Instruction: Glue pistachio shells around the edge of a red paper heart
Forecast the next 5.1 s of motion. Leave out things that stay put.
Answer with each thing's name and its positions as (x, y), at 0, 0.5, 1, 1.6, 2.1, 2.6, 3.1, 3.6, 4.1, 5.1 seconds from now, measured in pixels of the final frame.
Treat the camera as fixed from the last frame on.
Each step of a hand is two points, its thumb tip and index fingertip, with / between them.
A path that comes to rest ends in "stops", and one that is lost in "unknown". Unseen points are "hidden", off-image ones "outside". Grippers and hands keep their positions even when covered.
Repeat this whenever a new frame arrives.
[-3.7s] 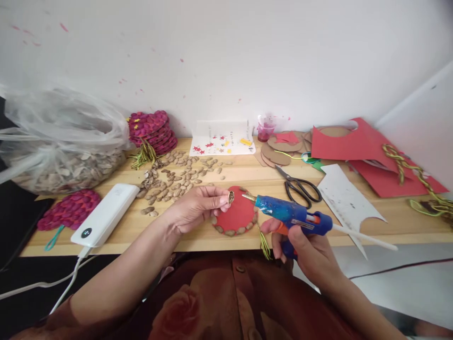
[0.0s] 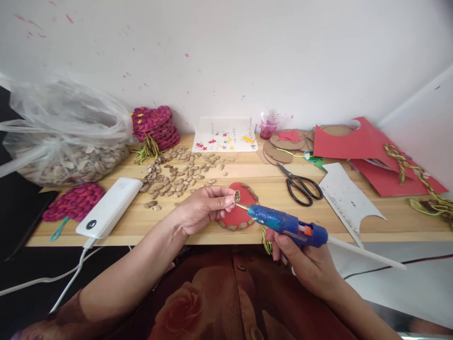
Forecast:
blue hot glue gun: (286, 225) (286, 224) (289, 210) (283, 185) stops
pistachio shell: (237, 196) (237, 196) (233, 188) hidden hidden hidden hidden hidden hidden hidden
left hand: (237, 200)/(232, 199) (237, 200)/(232, 198) (234, 189)/(230, 188) (234, 178)/(237, 183) unknown
right hand: (276, 235)/(272, 247) (277, 233)/(273, 245) (280, 216)/(270, 220) (286, 180)/(271, 194) (283, 182)/(269, 193) stops

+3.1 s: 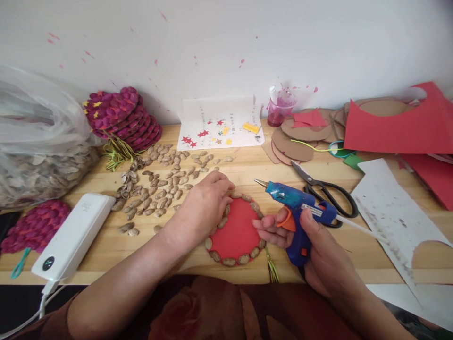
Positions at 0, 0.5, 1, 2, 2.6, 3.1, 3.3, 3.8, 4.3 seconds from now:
left hand: (227, 194)/(235, 192) (230, 192)/(233, 197) (230, 193)/(233, 197) (230, 193)/(233, 198) (218, 209)/(238, 196) (224, 206)/(237, 197) (218, 205)/(237, 195) (219, 208)/(237, 195) (233, 194)/(235, 196)

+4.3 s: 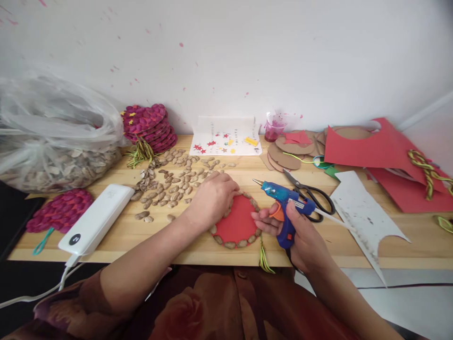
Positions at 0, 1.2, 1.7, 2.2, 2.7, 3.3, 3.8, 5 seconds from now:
left hand: (236, 191)/(237, 193) (235, 189)/(236, 199) (234, 190)/(236, 198) (216, 191)/(219, 190) (161, 213)/(161, 218) (176, 213)/(177, 210) (179, 219)/(187, 218) (150, 214)/(151, 204)
right hand: (288, 200)/(272, 213) (286, 200)/(272, 211) (289, 199)/(274, 212) (294, 202)/(278, 211) (287, 200)/(272, 215) (284, 203)/(272, 215) (281, 207)/(270, 214) unknown

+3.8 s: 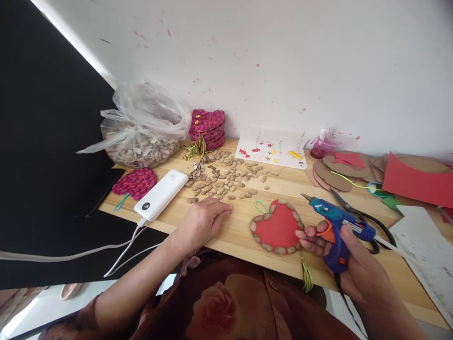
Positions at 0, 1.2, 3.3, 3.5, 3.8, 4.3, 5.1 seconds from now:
left hand: (228, 211)/(232, 212) (199, 201)/(200, 193) (208, 172)/(212, 172) (205, 164)/(206, 168) (198, 158)/(203, 157) (207, 162)/(199, 167) (212, 178)/(204, 185)

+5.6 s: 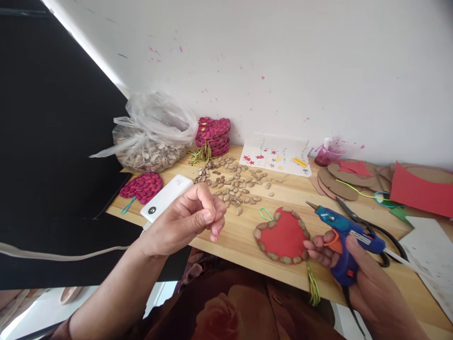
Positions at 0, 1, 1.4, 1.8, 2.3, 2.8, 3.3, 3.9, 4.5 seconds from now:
pistachio shell: hidden hidden hidden hidden hidden hidden (275, 194) (280, 209) (277, 206)
left hand: (214, 213)/(207, 217) (206, 198)/(198, 205) (231, 159)/(224, 160) (235, 161)/(237, 163) (232, 161)/(233, 163) (232, 158)/(232, 160) (273, 189)/(272, 191) (279, 207)/(274, 209) (276, 204)/(273, 208)
right hand: (341, 233)/(328, 241) (339, 234)/(329, 239) (340, 235)/(326, 240) (341, 235)/(330, 240) (339, 235)/(328, 243) (340, 234)/(328, 240) (352, 233)/(332, 240) stops

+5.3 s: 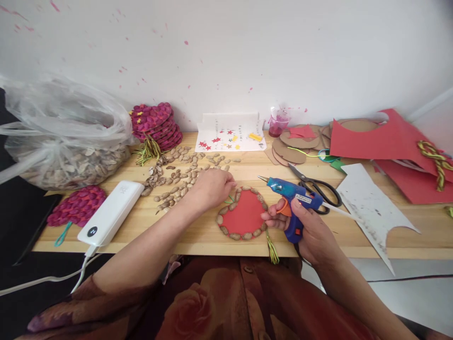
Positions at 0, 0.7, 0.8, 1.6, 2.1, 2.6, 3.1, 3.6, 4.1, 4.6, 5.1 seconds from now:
pistachio shell: (236, 184) hidden hidden hidden hidden (244, 194) (245, 193) (239, 187) (239, 189) (241, 190) (244, 193)
left hand: (233, 183)/(233, 189) (239, 202)/(241, 184) (238, 202)/(243, 184) (237, 195)/(240, 197) (234, 191)/(238, 194) (239, 190)/(239, 194) (241, 190)/(242, 192) (232, 181)/(238, 184) (233, 185)/(237, 188) (238, 187)/(238, 189) (241, 192)/(240, 194)

